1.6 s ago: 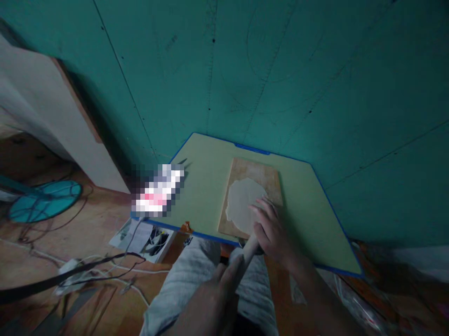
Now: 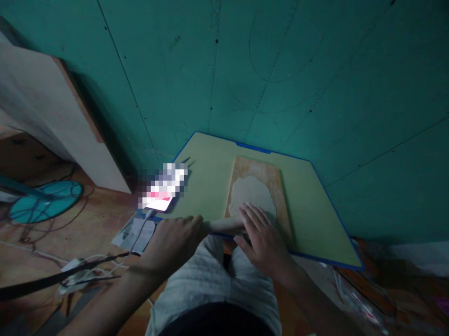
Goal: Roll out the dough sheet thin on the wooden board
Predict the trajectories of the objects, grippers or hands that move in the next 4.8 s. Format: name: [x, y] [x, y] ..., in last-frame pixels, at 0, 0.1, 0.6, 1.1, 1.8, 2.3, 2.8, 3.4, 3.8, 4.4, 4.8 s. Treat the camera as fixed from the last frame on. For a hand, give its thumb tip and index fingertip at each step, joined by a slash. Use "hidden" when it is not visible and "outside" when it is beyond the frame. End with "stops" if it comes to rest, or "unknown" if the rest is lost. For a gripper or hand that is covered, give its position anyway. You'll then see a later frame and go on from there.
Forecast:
wooden rolling pin: [214, 227] [216, 221] [222, 205] [218, 212] [223, 198] [225, 191] [223, 194] [222, 219] [239, 207] [243, 189] [246, 196]
left hand: [199, 231]/[196, 233] [206, 225]/[200, 227] [222, 196]/[218, 185] [224, 207]/[219, 191] [224, 186]/[221, 175] [226, 171]/[221, 170] [225, 181]/[222, 177] [209, 221]/[214, 214] [237, 203]/[232, 197] [244, 169]/[239, 164] [241, 182]/[238, 172]
right hand: [234, 236]/[236, 211] [234, 234]/[238, 208] [230, 210]/[235, 191] [237, 230]/[238, 204] [236, 205]/[236, 187] [239, 183]/[237, 172] [236, 195]/[233, 181] [247, 226]/[245, 207] [263, 217]/[264, 199] [256, 186]/[260, 177] [255, 200]/[259, 184]

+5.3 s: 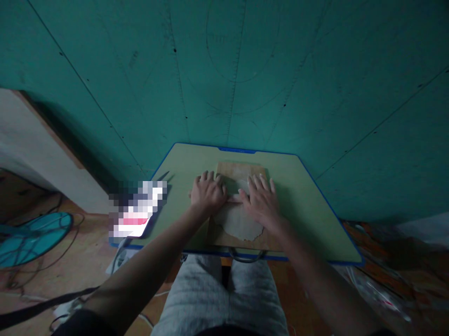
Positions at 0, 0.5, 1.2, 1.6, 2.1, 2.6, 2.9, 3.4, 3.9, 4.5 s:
wooden rolling pin: [230, 198] [231, 183] [231, 198] [232, 203] [231, 184] [231, 180] [232, 186] [231, 209] [230, 208] [223, 208]
left hand: [225, 184]/[221, 179] [223, 162]/[222, 162] [230, 195]/[224, 190] [233, 213]/[227, 192] [227, 170]/[221, 164] [223, 160]/[217, 161] [227, 176]/[218, 172] [225, 227]/[224, 208] [217, 211]/[216, 204] [208, 216]/[214, 210]
right hand: [240, 190]/[247, 177] [245, 163]/[243, 162] [244, 195]/[243, 184] [246, 208]/[246, 191] [239, 170]/[237, 163] [241, 161]/[237, 158] [240, 176]/[239, 168] [253, 225]/[248, 203] [255, 224]/[248, 203] [246, 182]/[240, 187]

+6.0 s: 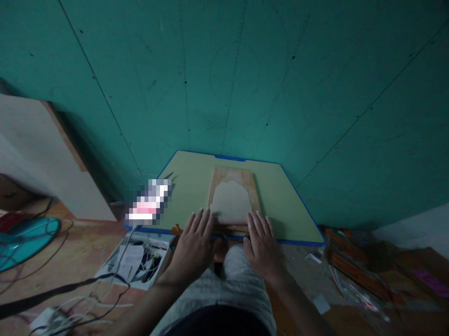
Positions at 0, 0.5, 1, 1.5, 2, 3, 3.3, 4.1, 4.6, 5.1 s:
wooden rolling pin: [229, 227] [229, 210] [232, 195] [232, 190] [233, 189] [234, 186] [235, 186] [234, 186] [234, 188] [233, 191]
left hand: [219, 238]/[215, 214] [227, 207]/[216, 192] [224, 179]/[220, 180] [221, 170]/[220, 173] [222, 168]/[221, 168] [226, 161]/[223, 164] [224, 161]/[223, 163] [226, 162]/[224, 164] [226, 165]/[224, 168] [224, 174]/[222, 176]
right hand: [246, 236]/[246, 213] [239, 212]/[243, 198] [243, 184]/[243, 182] [245, 175]/[244, 178] [245, 171]/[245, 175] [246, 163]/[246, 167] [246, 161]/[246, 165] [246, 161]/[246, 165] [247, 164]/[246, 168] [245, 173]/[245, 177]

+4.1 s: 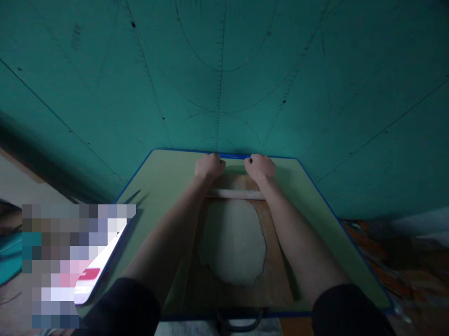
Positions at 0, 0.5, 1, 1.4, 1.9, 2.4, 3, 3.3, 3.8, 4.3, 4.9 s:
wooden rolling pin: [234, 194] [234, 198] [233, 205] [234, 222] [229, 256] [230, 225] [229, 201] [233, 200] [233, 209] [232, 244] [244, 264]
left hand: [220, 162]/[218, 164] [221, 167]/[219, 170] [218, 183]/[216, 184] [221, 206]/[213, 197] [227, 286]/[216, 244] [232, 240]/[218, 200] [223, 180]/[216, 181] [219, 174]/[215, 179] [217, 196]/[209, 191] [214, 234]/[208, 211] [261, 214]/[255, 204]
right hand: [249, 159]/[250, 163] [250, 165]/[249, 169] [248, 180]/[248, 183] [249, 205]/[250, 202] [246, 280]/[255, 240] [241, 223]/[249, 202] [248, 180]/[246, 182] [251, 177]/[248, 179] [248, 197]/[250, 194] [244, 276]/[249, 245] [252, 322]/[252, 285]

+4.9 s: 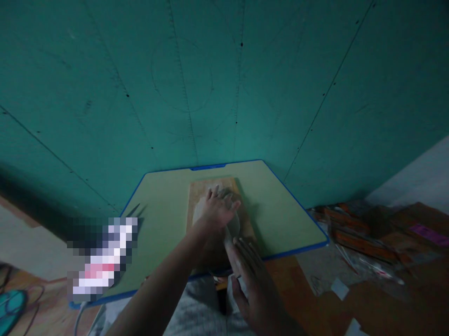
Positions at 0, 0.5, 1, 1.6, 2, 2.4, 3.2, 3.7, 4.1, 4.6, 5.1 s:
wooden rolling pin: [228, 240] [227, 247] [232, 242] [233, 240] [231, 240] [245, 243] [232, 236] [241, 238] [247, 236] [241, 235] [245, 238]
left hand: [237, 203]/[234, 198] [226, 206]/[228, 202] [237, 203]/[239, 197] [240, 199]/[242, 201] [247, 203]/[248, 199] [262, 204]/[256, 199] [243, 202]/[243, 197] [255, 200]/[250, 199] [256, 204]/[254, 198] [248, 201]/[247, 197] [254, 204]/[253, 204]
right hand: [237, 276]/[230, 244] [239, 290]/[225, 260] [238, 281]/[224, 256] [231, 296]/[222, 274] [198, 292]/[211, 293] [240, 300]/[238, 298] [206, 289]/[224, 290] [229, 282]/[235, 298] [243, 276]/[240, 291] [227, 282]/[228, 290] [224, 293]/[223, 271]

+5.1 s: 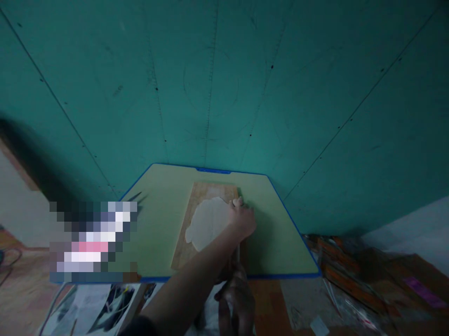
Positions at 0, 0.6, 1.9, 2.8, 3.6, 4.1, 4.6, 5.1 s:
wooden rolling pin: [236, 249] [236, 247] [247, 245] stops
left hand: [252, 217]/[251, 217] [250, 218]/[250, 215] [217, 198]/[214, 195] [210, 196]/[212, 189] [228, 219]/[223, 203] [240, 231]/[236, 217] [237, 234]/[235, 229] [219, 214]/[218, 206]
right hand: [206, 302]/[210, 279] [210, 295]/[209, 287] [244, 279]/[228, 276] [243, 280]/[231, 281] [243, 280]/[232, 283] stops

